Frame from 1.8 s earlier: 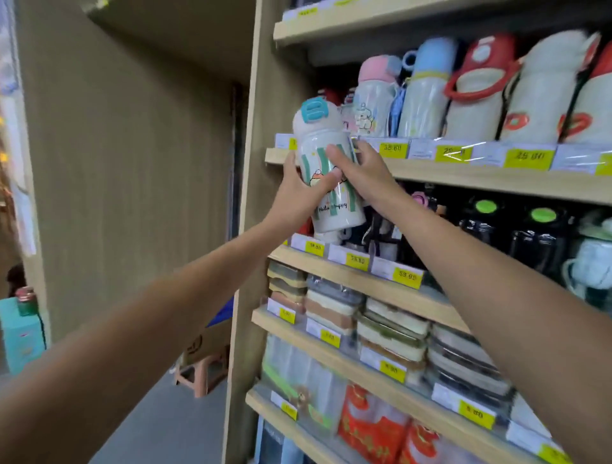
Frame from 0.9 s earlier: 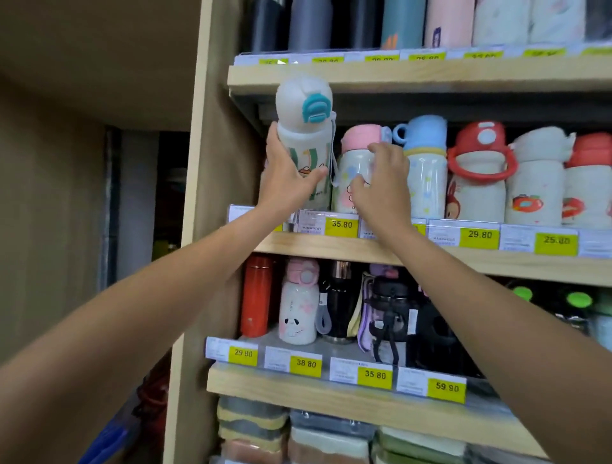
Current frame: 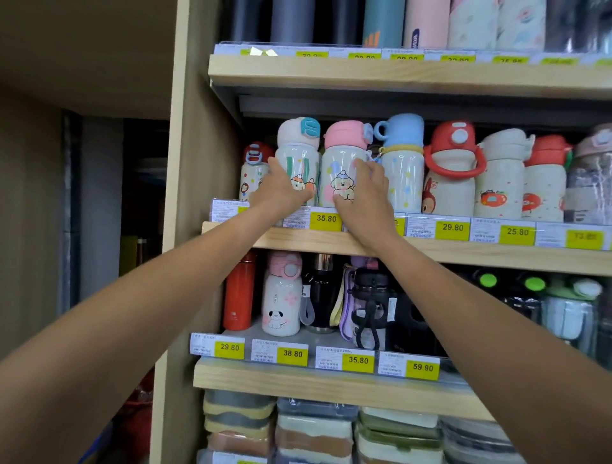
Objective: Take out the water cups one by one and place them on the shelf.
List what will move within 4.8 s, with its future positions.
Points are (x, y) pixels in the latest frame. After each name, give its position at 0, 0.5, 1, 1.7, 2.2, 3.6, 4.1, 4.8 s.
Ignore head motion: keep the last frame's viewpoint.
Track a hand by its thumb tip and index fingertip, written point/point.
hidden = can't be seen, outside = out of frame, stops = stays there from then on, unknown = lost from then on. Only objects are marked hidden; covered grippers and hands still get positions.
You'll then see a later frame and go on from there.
left hand: (312, 190)/(273, 162) (408, 262)/(387, 219) outside outside unknown
right hand: (338, 194)/(353, 162) (446, 246)/(438, 225) outside unknown

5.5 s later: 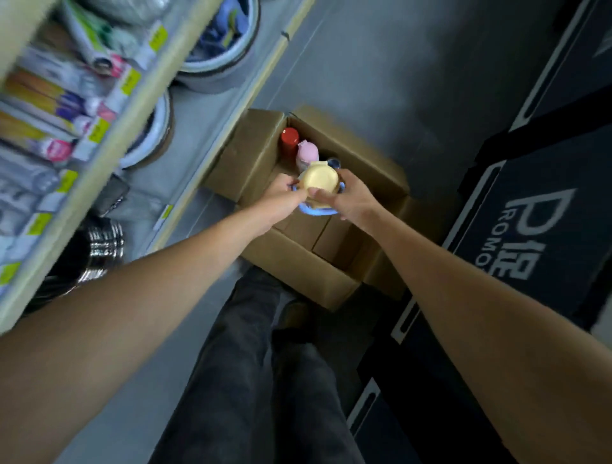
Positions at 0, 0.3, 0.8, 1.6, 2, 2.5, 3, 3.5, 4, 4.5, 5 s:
bottle with yellow lid and blue handle: (318, 187) (160, 199) hidden hidden hidden hidden hidden hidden hidden hidden hidden
left hand: (312, 192)/(307, 187) (137, 236)/(153, 215) unknown
right hand: (310, 191)/(322, 177) (125, 267)/(183, 167) unknown

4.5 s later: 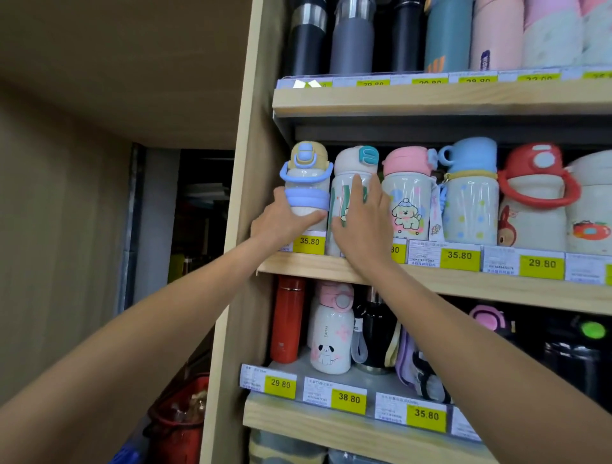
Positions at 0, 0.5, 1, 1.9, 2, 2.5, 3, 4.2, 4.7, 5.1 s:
left hand: (326, 212)/(291, 194) (310, 222)/(285, 210) (394, 289)/(380, 258) unknown
right hand: (340, 213)/(361, 175) (351, 227)/(361, 200) (453, 289)/(444, 264) unknown

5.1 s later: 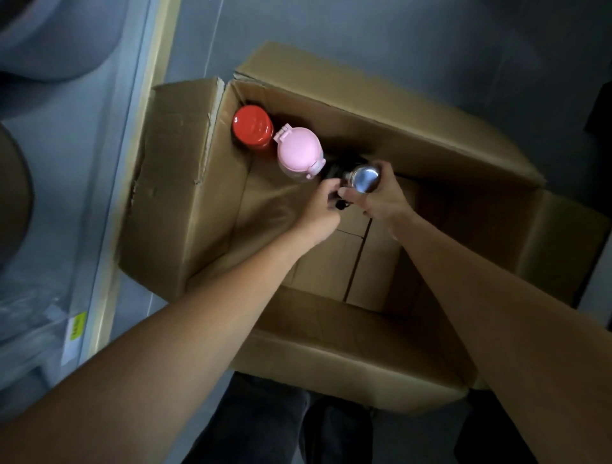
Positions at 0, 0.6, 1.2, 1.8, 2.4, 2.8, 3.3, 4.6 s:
black thermos with steel cap: (356, 181) (373, 240) hidden hidden hidden hidden hidden hidden
left hand: (332, 218)/(341, 189) (355, 284)/(333, 217) unknown
right hand: (339, 195)/(367, 166) (373, 246)/(394, 214) unknown

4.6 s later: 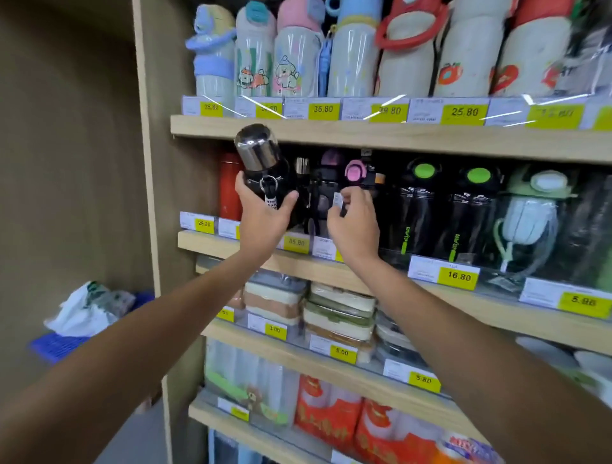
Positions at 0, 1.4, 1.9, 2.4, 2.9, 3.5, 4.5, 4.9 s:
black thermos with steel cap: (269, 177) (287, 191) (279, 191) stops
left hand: (296, 193)/(244, 172) (293, 206)/(260, 179) (327, 237)/(282, 207) outside unknown
right hand: (336, 206)/(339, 197) (323, 220)/(325, 200) (392, 245)/(391, 222) outside unknown

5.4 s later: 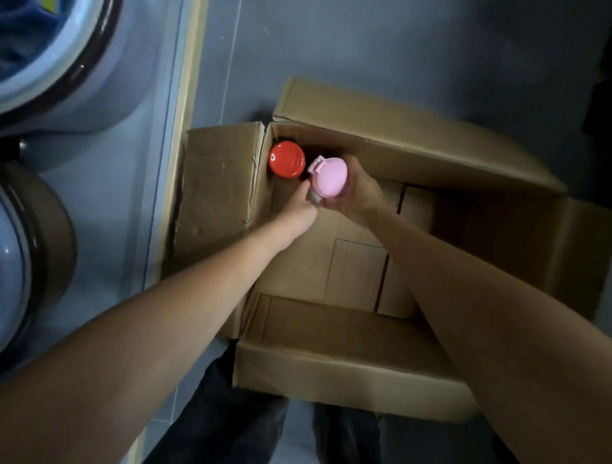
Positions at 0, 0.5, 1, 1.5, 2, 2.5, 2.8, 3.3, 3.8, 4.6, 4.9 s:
white bottle with pink flip lid: (328, 179) (391, 254) hidden hidden hidden hidden hidden hidden hidden hidden hidden
left hand: (312, 210)/(317, 179) (399, 296)/(373, 221) unknown
right hand: (317, 202)/(335, 168) (399, 244)/(406, 208) unknown

